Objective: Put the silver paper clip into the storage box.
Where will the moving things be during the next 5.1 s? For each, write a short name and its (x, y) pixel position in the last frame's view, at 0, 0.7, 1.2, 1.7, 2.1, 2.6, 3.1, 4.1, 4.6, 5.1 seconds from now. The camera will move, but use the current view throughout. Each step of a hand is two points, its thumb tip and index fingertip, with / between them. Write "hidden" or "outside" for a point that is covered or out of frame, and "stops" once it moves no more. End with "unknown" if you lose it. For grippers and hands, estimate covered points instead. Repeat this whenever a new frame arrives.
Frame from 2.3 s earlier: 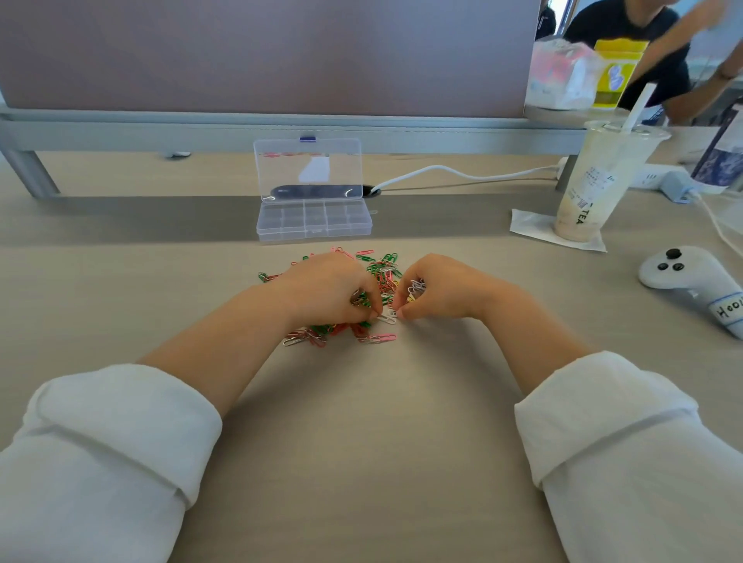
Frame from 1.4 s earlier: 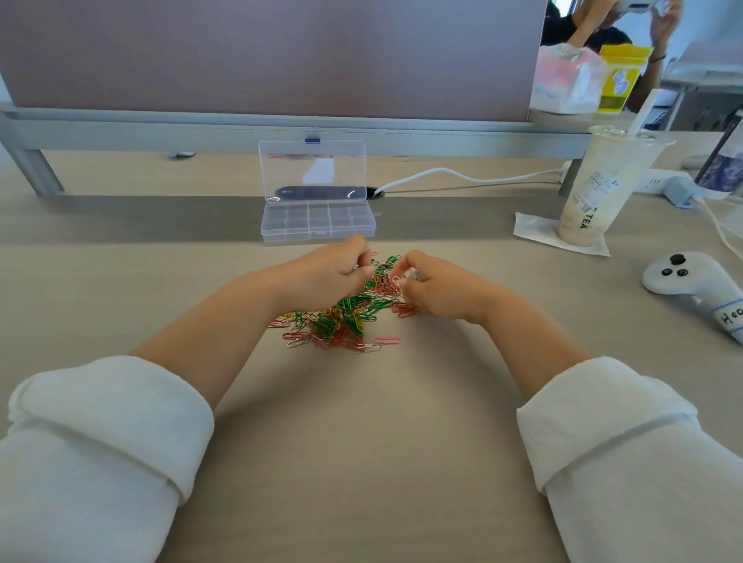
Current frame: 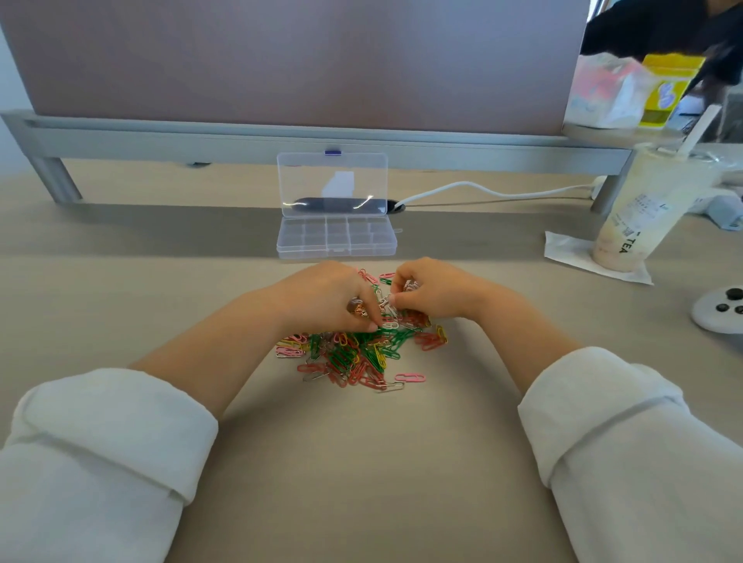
bunch of silver paper clips: (409, 286) (405, 280) (411, 281) (418, 283) (419, 291) (424, 288) (424, 289) (419, 291) (428, 282) (433, 285)
bunch of silver paper clips: (355, 305) (360, 303) (355, 291) (356, 273) (357, 277) (359, 268) (356, 271) (352, 279) (381, 300) hidden
left hand: (380, 326)/(386, 322) (380, 317)/(376, 313) (379, 312)/(376, 315) (370, 273)/(367, 286) (374, 284)/(370, 288) (362, 273)/(380, 279) (354, 272)/(353, 292) (377, 273)/(381, 294) (404, 318)/(403, 309) (386, 280)/(379, 295)
right hand: (387, 297)/(392, 298) (408, 283)/(394, 293) (392, 268)/(425, 294) (384, 294)/(386, 297) (395, 312)/(392, 307) (398, 311)/(399, 308) (397, 311)/(397, 307) (394, 310)/(396, 311) (408, 297)/(407, 298) (410, 307)/(404, 307)

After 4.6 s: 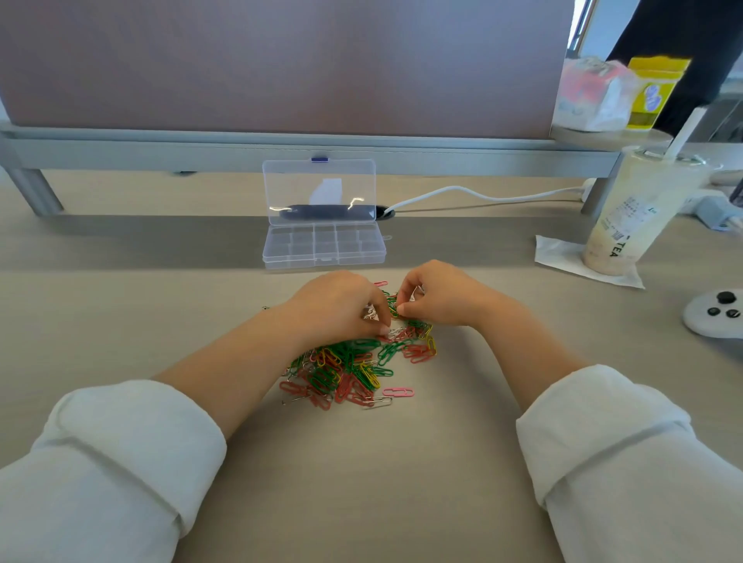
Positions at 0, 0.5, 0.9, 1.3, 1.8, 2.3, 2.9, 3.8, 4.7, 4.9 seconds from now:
clear plastic storage box: (323, 219) (323, 219) (323, 219) (317, 215) (329, 249) (324, 262) (329, 266) stops
bunch of silver paper clips: (417, 291) (421, 294) (419, 272) hidden hidden hidden (313, 235) (300, 237) (300, 283) (300, 285)
bunch of silver paper clips: (369, 311) hidden hidden hidden hidden hidden (271, 265) hidden hidden hidden
left hand: (392, 329)/(392, 319) (373, 290)/(366, 306) (349, 249)/(334, 274) (291, 234)/(283, 247) (309, 281)/(309, 288) (301, 282)/(306, 291) (289, 255)/(276, 271) (286, 286)/(267, 308) stops
right hand: (396, 307)/(396, 308) (399, 317)/(393, 317) (397, 271)/(398, 284) (344, 254)/(336, 240) (347, 285)/(370, 284) (316, 269)/(348, 298) (294, 194)/(306, 230) (263, 232)/(263, 243) (286, 223)/(262, 224) (288, 226)/(264, 222)

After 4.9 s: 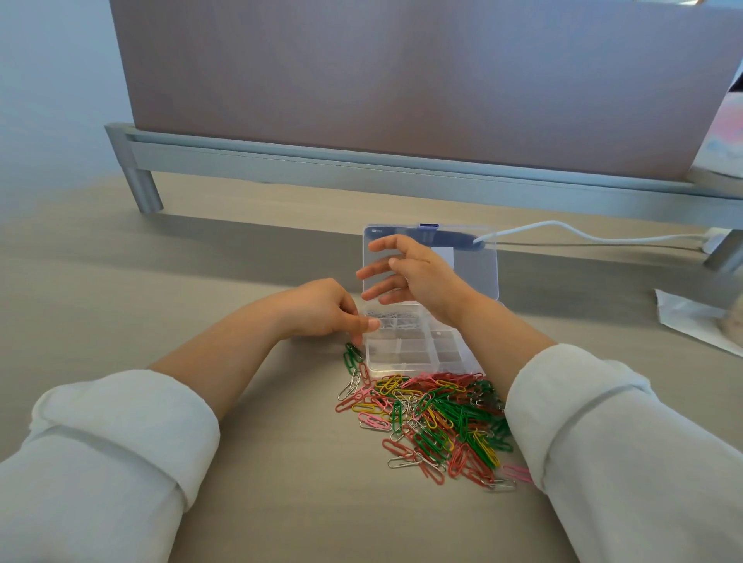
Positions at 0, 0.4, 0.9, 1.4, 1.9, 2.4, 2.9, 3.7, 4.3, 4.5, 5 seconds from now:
clear plastic storage box: (432, 305) (432, 305) (432, 305) (436, 305) (433, 306) (434, 306) (434, 306) (434, 307) (437, 305) (437, 302) (427, 282)
bunch of silver paper clips: hidden hidden hidden hidden (410, 285) (398, 300) (399, 299) (396, 310) stops
left hand: (386, 318)/(366, 342) (384, 320)/(362, 342) (384, 321)/(356, 344) (405, 220)/(403, 254) (405, 247)/(431, 255) (391, 261)/(428, 252) (392, 259)/(417, 255) (389, 267)/(407, 265) (391, 313)/(398, 309) (384, 298)/(394, 293) (383, 300)/(382, 273)
right hand: (392, 256)/(367, 249) (388, 248)/(358, 252) (398, 267)/(374, 261) (421, 313)/(413, 286) (420, 316)/(418, 280) (422, 317)/(425, 287) (421, 316)/(430, 287) (422, 314)/(430, 285) (418, 310)/(415, 292) (408, 335)/(409, 314) (408, 294)/(402, 283)

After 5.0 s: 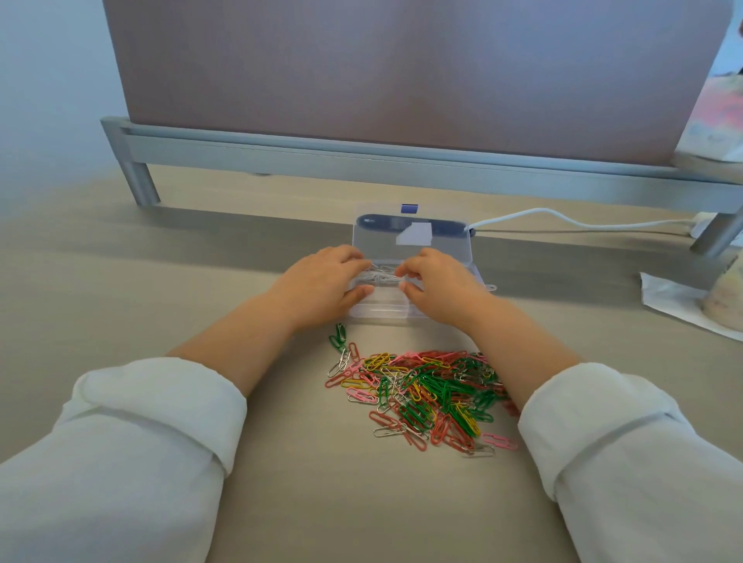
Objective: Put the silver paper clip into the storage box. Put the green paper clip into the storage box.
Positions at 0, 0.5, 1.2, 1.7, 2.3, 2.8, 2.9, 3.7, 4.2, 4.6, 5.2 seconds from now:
few silver paper clips: hidden hidden hidden hidden hidden (430, 336) (421, 334) hidden hidden hidden (409, 378)
left hand: (371, 284)/(372, 259) (352, 358)/(337, 350) (336, 337)/(353, 333) (355, 344)/(380, 346) (366, 359)/(364, 350) (395, 375)/(391, 364) (389, 380)/(383, 374) (346, 373)/(355, 363) (364, 402)/(357, 392) (354, 367)/(344, 367) (364, 343)/(385, 346)
right hand: (397, 278)/(391, 268) (381, 383)/(395, 374) (389, 370)/(389, 366) (411, 366)/(409, 363) (406, 372)/(412, 374) (404, 349)/(412, 354) (409, 350)/(397, 349) (403, 378)/(408, 378) (394, 354)/(401, 364) (411, 358)/(370, 366) (390, 405)/(388, 402)

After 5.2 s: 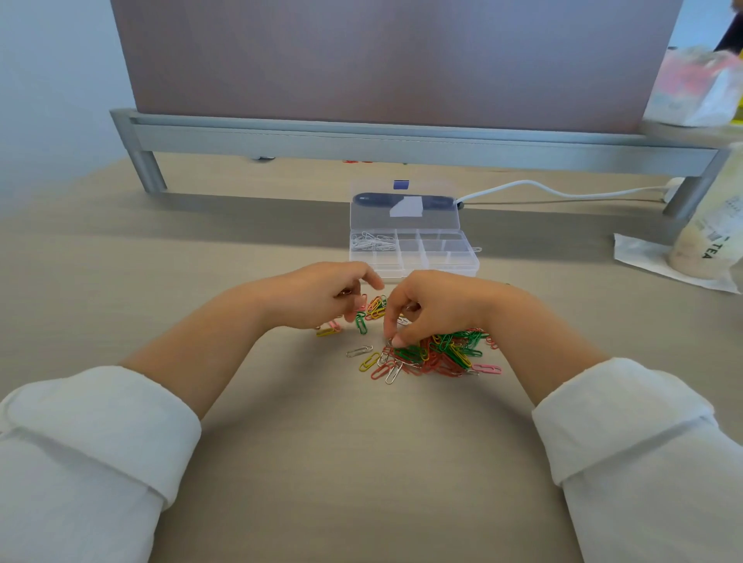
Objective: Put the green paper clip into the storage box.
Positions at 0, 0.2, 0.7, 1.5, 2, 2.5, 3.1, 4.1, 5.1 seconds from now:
few silver paper clips: (404, 319) (405, 316) hidden hidden (427, 316) (431, 319) (429, 313) (432, 318) (424, 317)
left hand: (364, 294)/(383, 295) (366, 298)/(379, 314) (374, 335)/(367, 318) (363, 305)/(383, 321) (383, 350)/(397, 349) (378, 338)/(371, 337) (379, 290)/(366, 310) (371, 312)/(353, 312) (415, 320)/(377, 345)
right hand: (388, 343)/(387, 340) (387, 334)/(389, 332) (389, 324)/(394, 324) (396, 346)/(410, 348) (418, 331)/(414, 330) (411, 347)/(411, 340) (410, 330)/(407, 328) (412, 350)/(416, 339) (405, 340)/(413, 335)

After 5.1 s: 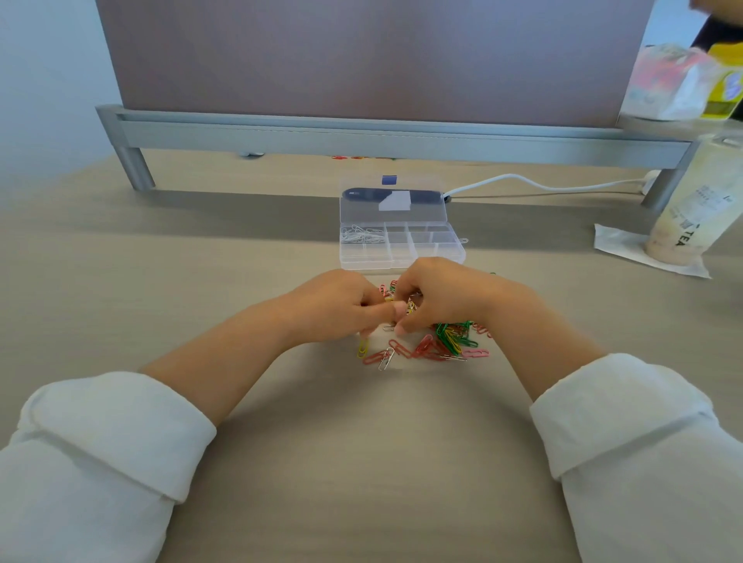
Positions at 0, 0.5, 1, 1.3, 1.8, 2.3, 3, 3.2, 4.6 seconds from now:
few silver paper clips: (412, 304) (410, 304) (413, 304) (413, 305) (416, 306) (419, 305) (416, 306) (421, 305) (387, 274)
left hand: (404, 307)/(368, 331) (381, 342)/(381, 337) (374, 343)/(369, 329) (363, 346)/(362, 339) (362, 282)/(351, 301) (368, 279)/(366, 296) (365, 258)/(346, 287) (362, 264)/(362, 297) (382, 282)/(388, 300)
right hand: (395, 327)/(402, 321) (395, 324)/(388, 320) (396, 328)/(390, 323) (393, 329)/(393, 325) (401, 321)/(395, 321) (402, 327)/(404, 323) (398, 323)/(397, 322) (400, 321)/(409, 321) (387, 272)/(386, 282)

